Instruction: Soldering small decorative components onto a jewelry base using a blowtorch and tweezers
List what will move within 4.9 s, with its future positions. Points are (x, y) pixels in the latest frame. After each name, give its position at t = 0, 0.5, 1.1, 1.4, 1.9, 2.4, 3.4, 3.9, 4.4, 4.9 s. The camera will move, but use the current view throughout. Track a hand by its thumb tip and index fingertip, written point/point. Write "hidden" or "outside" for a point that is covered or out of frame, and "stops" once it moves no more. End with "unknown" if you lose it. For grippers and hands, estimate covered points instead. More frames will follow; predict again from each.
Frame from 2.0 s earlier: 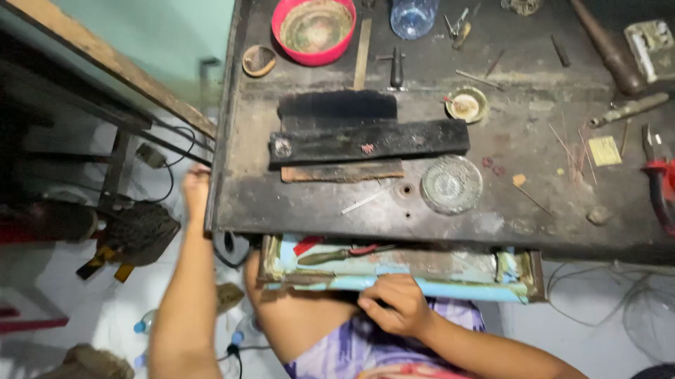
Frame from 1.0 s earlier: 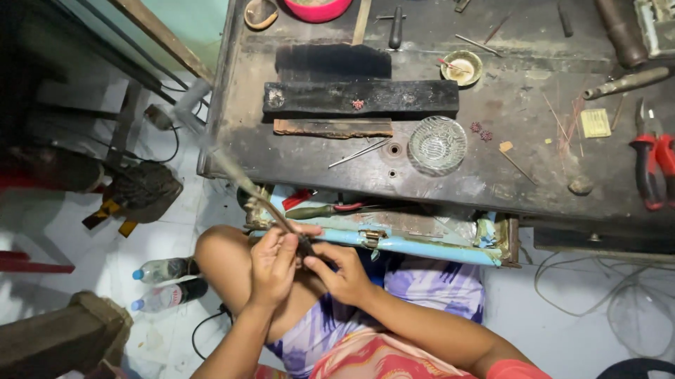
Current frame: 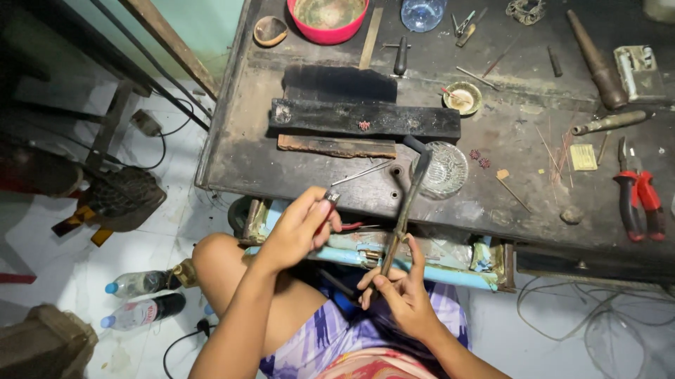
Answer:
metal blowtorch with bent nozzle: (402, 221) (378, 226) (365, 227) (347, 210) (317, 196) (327, 190) stops
red lighter: (327, 205) (359, 183) (341, 191) (284, 222) (292, 220) stops
metal tweezers: (361, 174) (361, 174) (361, 174) (361, 174) (361, 174) (405, 161) (495, 135) (564, 124) (559, 111) (558, 117)
round ribbed glass dish: (441, 169) (441, 169) (441, 169) (441, 169) (441, 169) (441, 169) (442, 166) (500, 151) (498, 133) (497, 134)
left hand: (327, 203)/(333, 211) (360, 156)/(367, 191) (342, 173)/(352, 200) (312, 227)/(308, 212) (312, 235)/(309, 220) (318, 229)/(318, 217) stops
right hand: (378, 280)/(409, 236) (360, 291)/(383, 248) (346, 284)/(371, 238) (329, 271)/(352, 220) (354, 210)/(343, 191) (357, 209)/(339, 194) (420, 184)/(460, 151) (477, 164)/(520, 141) (475, 145)/(516, 125) (476, 149)/(516, 126)

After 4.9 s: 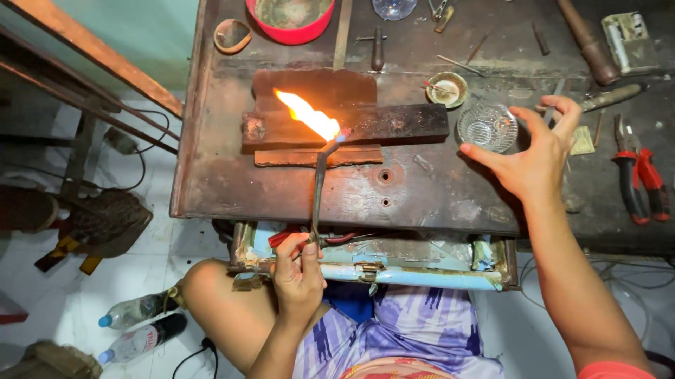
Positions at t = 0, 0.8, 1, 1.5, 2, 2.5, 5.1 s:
metal tweezers: (552, 105) (465, 109) (423, 115) (390, 141) (383, 147) (378, 151) hidden
right hand: (466, 146)/(507, 118) (461, 138)/(475, 134) (426, 137)/(451, 110) (396, 151)/(397, 143) (384, 153)/(386, 158) (381, 157)/(386, 162) unknown

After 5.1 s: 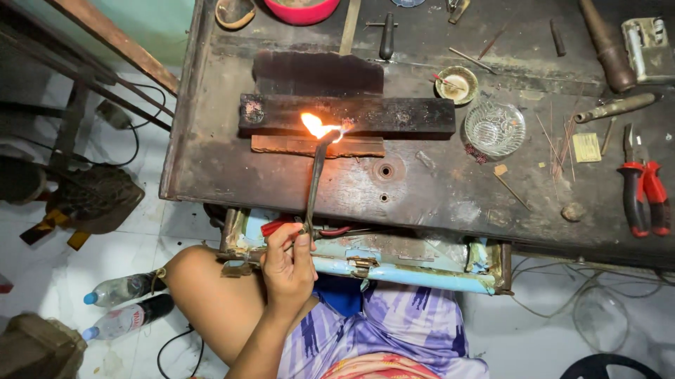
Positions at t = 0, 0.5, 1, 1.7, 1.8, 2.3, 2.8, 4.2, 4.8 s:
metal tweezers: hidden (543, 199) (390, 145) (385, 149) stops

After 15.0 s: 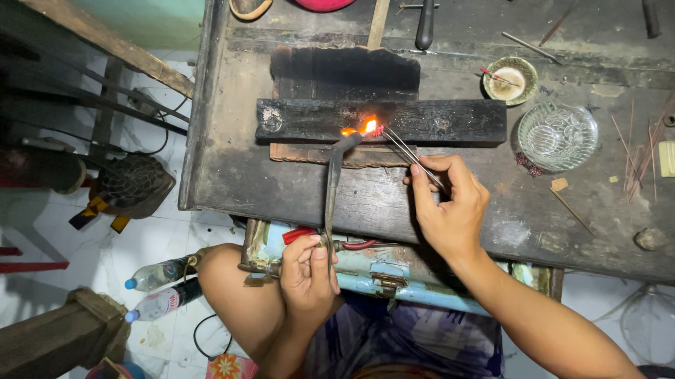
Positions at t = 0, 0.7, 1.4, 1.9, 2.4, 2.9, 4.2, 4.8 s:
metal blowtorch with bent nozzle: (330, 204) (328, 209) (312, 209) (117, 91) (173, 109) hidden hidden hidden
metal tweezers: (413, 157) (423, 162) (423, 173) (415, 174) (414, 178) (409, 172) (354, 126) (351, 128)
left hand: (319, 252)/(317, 241) (313, 252)/(315, 238) (298, 252)/(295, 238) (116, 109)/(100, 91) (187, 111)/(187, 106) (154, 157)/(151, 159) (348, 126)/(348, 123) (341, 125)/(344, 126)
right hand: (419, 166)/(423, 168) (426, 170)/(431, 165) (424, 180)/(430, 176) (421, 185)/(427, 184) (414, 187)/(425, 194) (411, 193)/(426, 207) (373, 226)/(375, 227) (374, 226)/(375, 227)

